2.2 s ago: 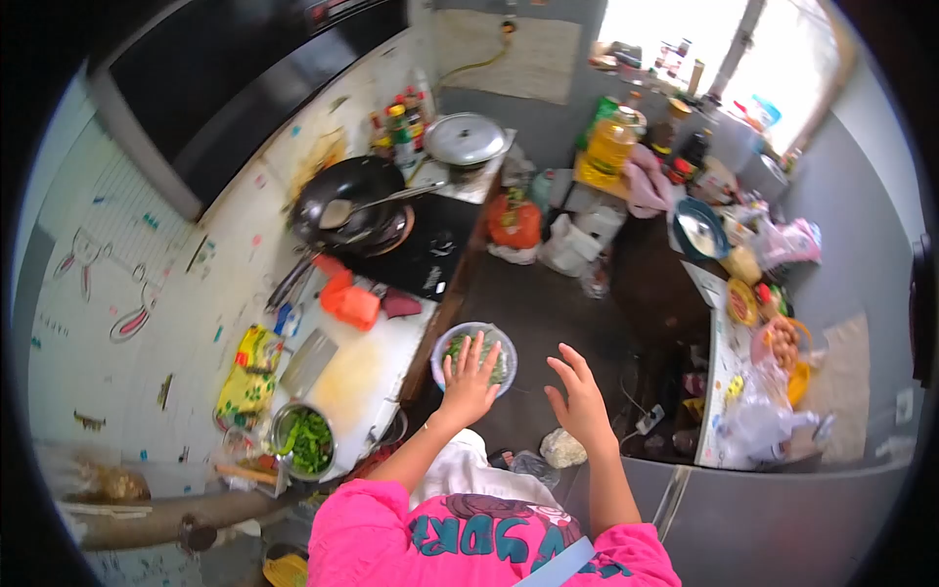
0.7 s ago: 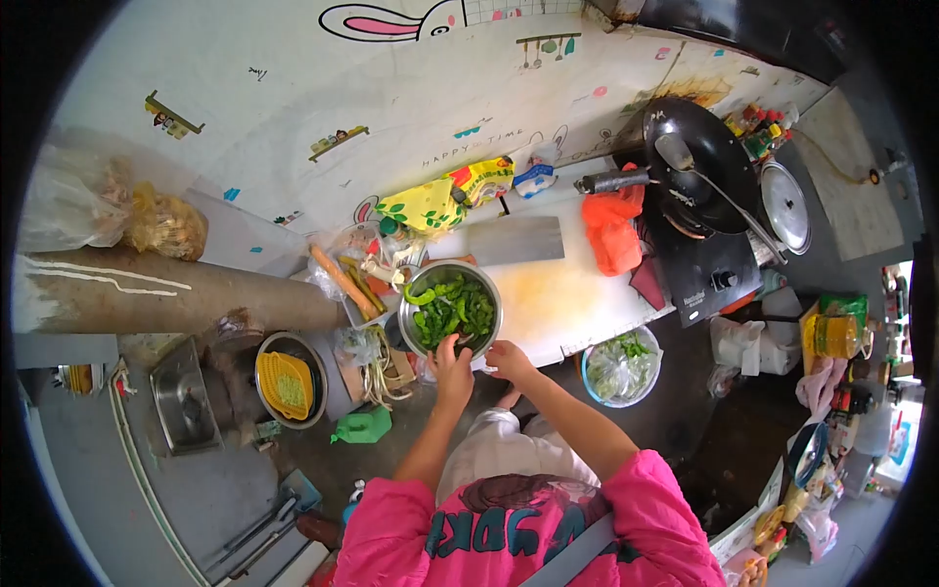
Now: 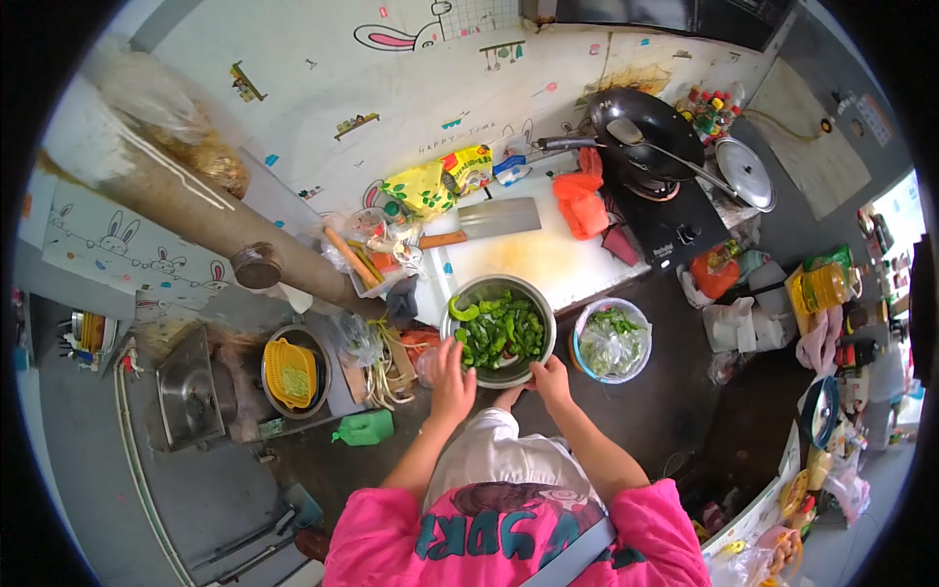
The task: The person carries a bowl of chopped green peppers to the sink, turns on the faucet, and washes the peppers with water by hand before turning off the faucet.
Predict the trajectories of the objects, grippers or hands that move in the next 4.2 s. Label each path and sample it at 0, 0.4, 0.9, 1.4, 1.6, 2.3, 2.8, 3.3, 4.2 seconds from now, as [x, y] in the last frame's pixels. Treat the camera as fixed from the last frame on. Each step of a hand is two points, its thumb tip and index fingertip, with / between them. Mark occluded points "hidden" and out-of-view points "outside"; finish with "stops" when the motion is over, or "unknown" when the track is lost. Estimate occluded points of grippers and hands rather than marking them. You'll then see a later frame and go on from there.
stainless steel bowl: [499, 330] [492, 392] [452, 398] [321, 440] [287, 468] [232, 498] [184, 445] [177, 409] [164, 375]
chopped green peppers: [499, 330] [494, 388] [455, 397] [326, 440] [292, 467] [237, 497] [188, 444] [180, 409] [167, 380]
left hand: [474, 371]/[458, 343] [469, 410]/[455, 379] [417, 452]/[401, 426] [295, 492]/[274, 477] [270, 509]/[254, 496] [230, 534]/[220, 529] [177, 477]/[172, 473] [166, 435]/[169, 428] [152, 397]/[154, 387]
right hand: [531, 362]/[529, 359] [530, 427]/[527, 422] [495, 430]/[494, 428] [353, 466]/[356, 467] [307, 493]/[311, 493] [240, 504]/[243, 504] [188, 448]/[190, 448] [174, 416]/[177, 415] [149, 384]/[140, 359]

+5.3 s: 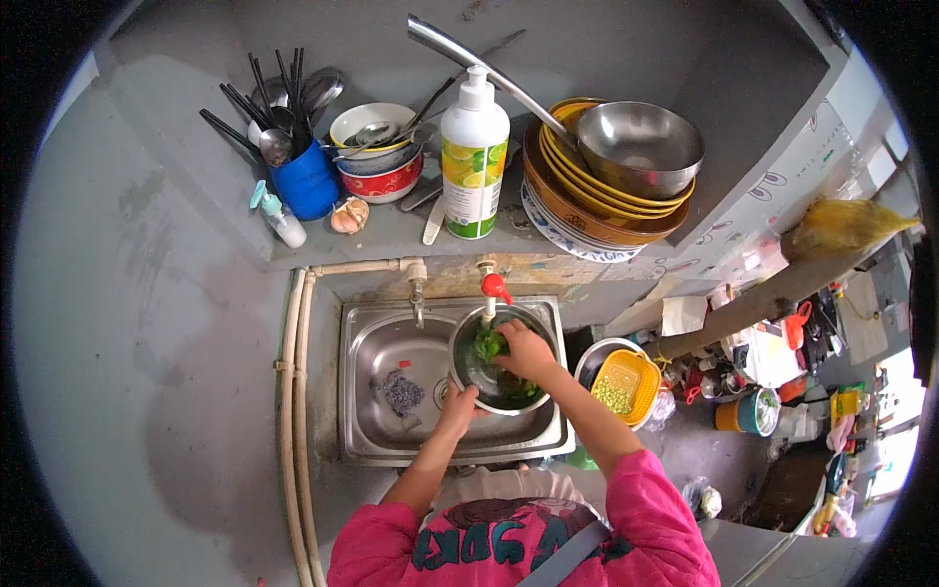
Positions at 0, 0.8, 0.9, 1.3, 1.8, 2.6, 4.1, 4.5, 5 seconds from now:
stainless steel bowl: [502, 358] [494, 353] [501, 351] [494, 354] [488, 353] [511, 353] [506, 374] [526, 392] [523, 406]
chopped green peppers: [500, 362] [486, 357] [487, 357] [484, 359] [482, 361] [505, 355] [506, 374] [527, 392] [527, 408]
left hand: [475, 386]/[459, 362] [470, 388]/[457, 365] [475, 386]/[462, 363] [468, 388]/[456, 364] [463, 388]/[451, 364] [483, 387]/[473, 366] [473, 403]/[464, 381] [490, 394]/[472, 374] [525, 417]/[550, 394]
right hand: [497, 362]/[498, 330] [494, 354]/[502, 316] [486, 367]/[494, 323] [488, 349]/[497, 314] [500, 368]/[491, 332] [490, 382]/[485, 337] [551, 386]/[557, 378] [553, 425]/[550, 411] [547, 436]/[542, 422]

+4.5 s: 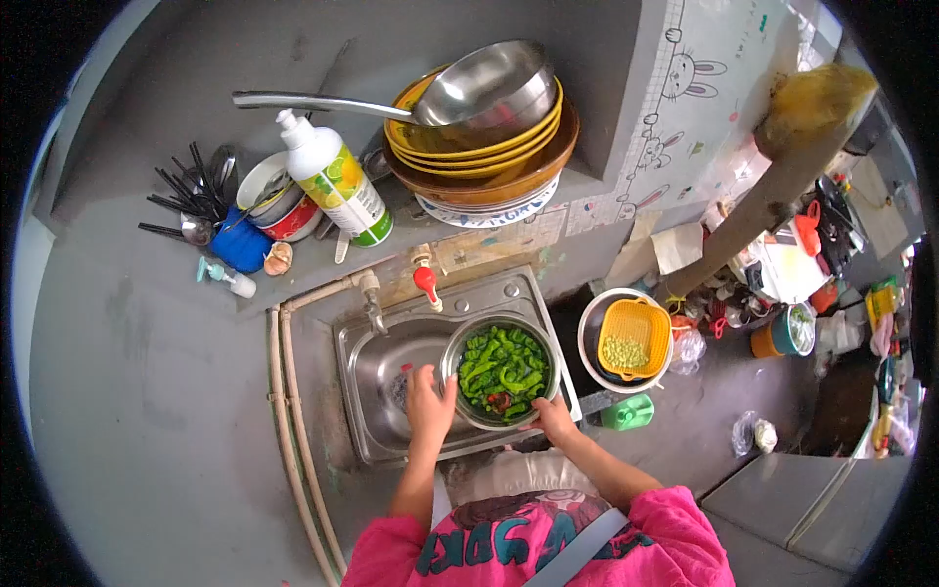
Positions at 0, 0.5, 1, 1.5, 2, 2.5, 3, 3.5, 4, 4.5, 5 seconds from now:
stainless steel bowl: [500, 371] [501, 386] [492, 384] [492, 382] [487, 385] [485, 388] [482, 383] [487, 383] [491, 380] [489, 387] [485, 389]
chopped green peppers: [502, 371] [503, 388] [499, 387] [505, 381] [487, 384] [480, 389] [486, 385] [495, 387] [502, 377] [502, 389] [480, 389]
left hand: [454, 383]/[431, 366] [503, 397]/[523, 368] [497, 413]/[529, 366] [507, 393]/[531, 353] [509, 380]/[514, 362] [514, 398]/[521, 380] [505, 396]/[515, 356] [488, 409]/[499, 353] [485, 385]/[500, 344] [492, 393]/[504, 371] [511, 409]/[521, 371]
right hand: [534, 399]/[532, 385] [532, 412]/[527, 398] [530, 411]/[525, 396] [529, 411]/[524, 395] [524, 412]/[521, 394] stops

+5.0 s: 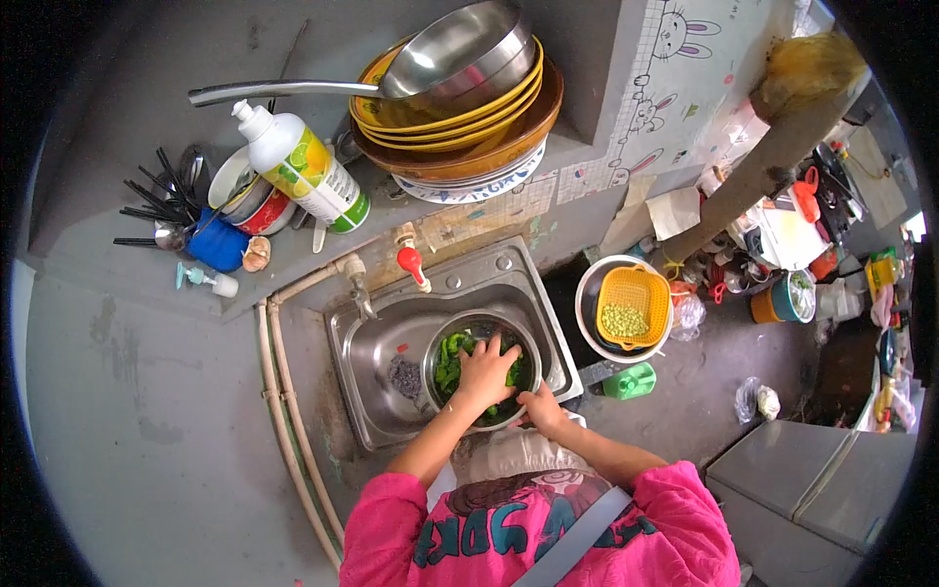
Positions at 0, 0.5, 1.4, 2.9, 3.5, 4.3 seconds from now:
chopped green peppers: [475, 370] [486, 370] [488, 369] [501, 372] [487, 382] [490, 375]
left hand: [509, 390]/[517, 349] [483, 380]/[473, 328] [474, 387]/[500, 348] [475, 383]/[490, 347] [481, 374]/[495, 367] [481, 392]/[494, 357]

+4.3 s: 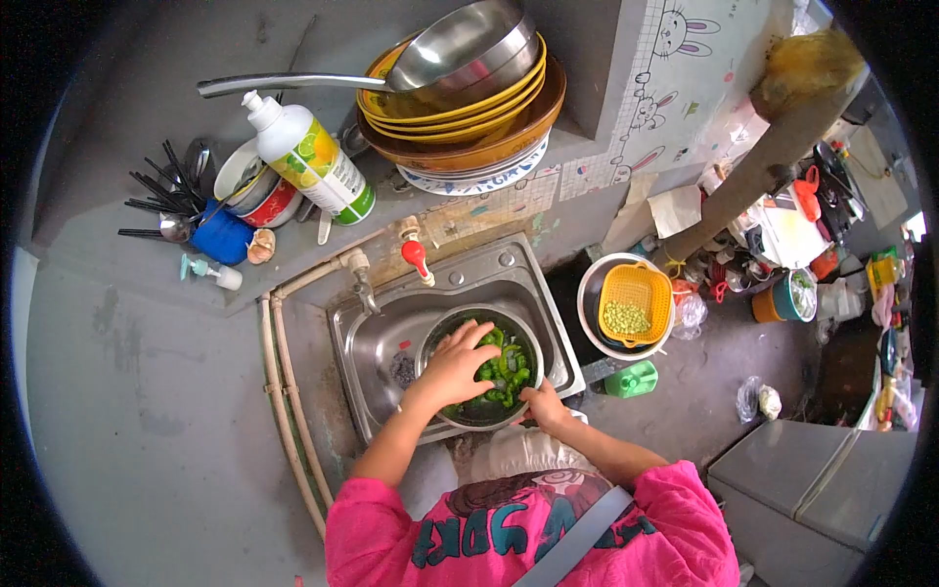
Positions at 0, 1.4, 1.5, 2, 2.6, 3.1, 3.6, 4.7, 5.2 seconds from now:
stainless steel bowl: [480, 367] [481, 359] [479, 358] [460, 362] [459, 368] [455, 367] [455, 364] [468, 354] [469, 355]
chopped green peppers: [493, 368] [479, 360] [476, 358] [460, 362] [450, 369] [443, 368] [445, 365] [465, 351] [461, 357]
left hand: [485, 385]/[497, 349] [443, 366]/[412, 330] [433, 373]/[408, 350] [437, 400]/[441, 389] [439, 405]/[433, 389] [438, 405]/[428, 385] [439, 408]/[414, 377] [460, 401]/[426, 360] [449, 394]/[430, 368]
right hand: [520, 393]/[520, 369] [517, 385]/[516, 363] [516, 385]/[515, 364] [508, 367]/[530, 335] [453, 392]/[458, 343] [446, 391]/[452, 343] [444, 394]/[448, 345] [454, 389]/[466, 337] [461, 380]/[469, 332]

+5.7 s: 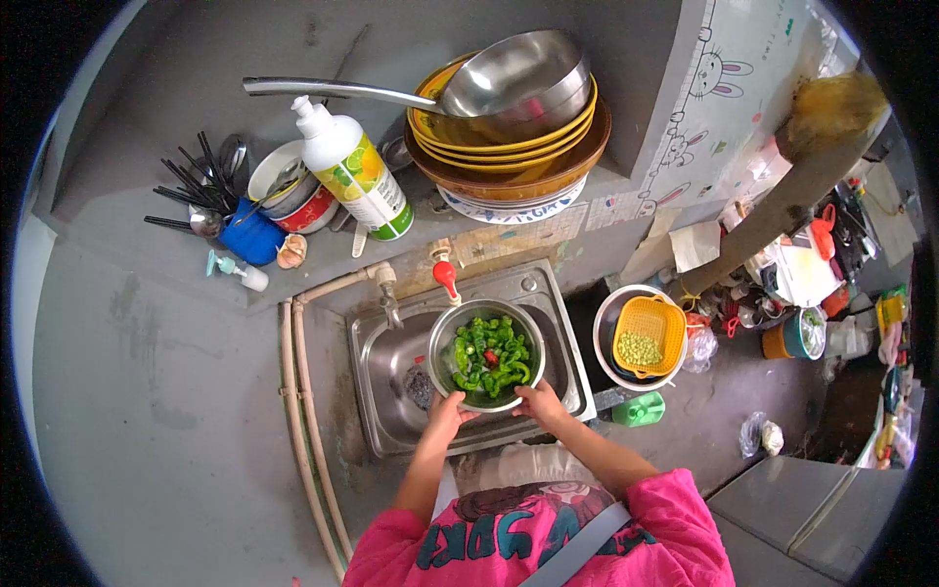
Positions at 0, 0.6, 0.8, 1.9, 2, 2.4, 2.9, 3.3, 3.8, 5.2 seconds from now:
stainless steel bowl: [486, 355] [488, 349] [487, 348] [485, 353] [485, 353] [484, 346] [485, 348] [486, 348] [489, 352] [498, 380]
chopped green peppers: [490, 358] [491, 351] [490, 350] [487, 355] [487, 354] [485, 348] [488, 350] [488, 353] [490, 356] [508, 388]
left hand: [463, 393]/[460, 378] [454, 286]/[458, 267] [456, 285]/[456, 267] [475, 281]/[459, 272] [475, 281]/[457, 273] [476, 280]/[456, 274] [478, 275]/[455, 272] [478, 274]/[453, 271] [476, 275]/[454, 271] [494, 386]/[507, 364]
right hand: [516, 388]/[516, 378] [520, 381]/[519, 369] [519, 379]/[518, 368] [517, 384]/[515, 372] [517, 384]/[516, 373] [514, 377]/[513, 366] [515, 378]/[514, 366] [516, 379]/[515, 371] [518, 382]/[519, 375] [537, 406]/[534, 399]

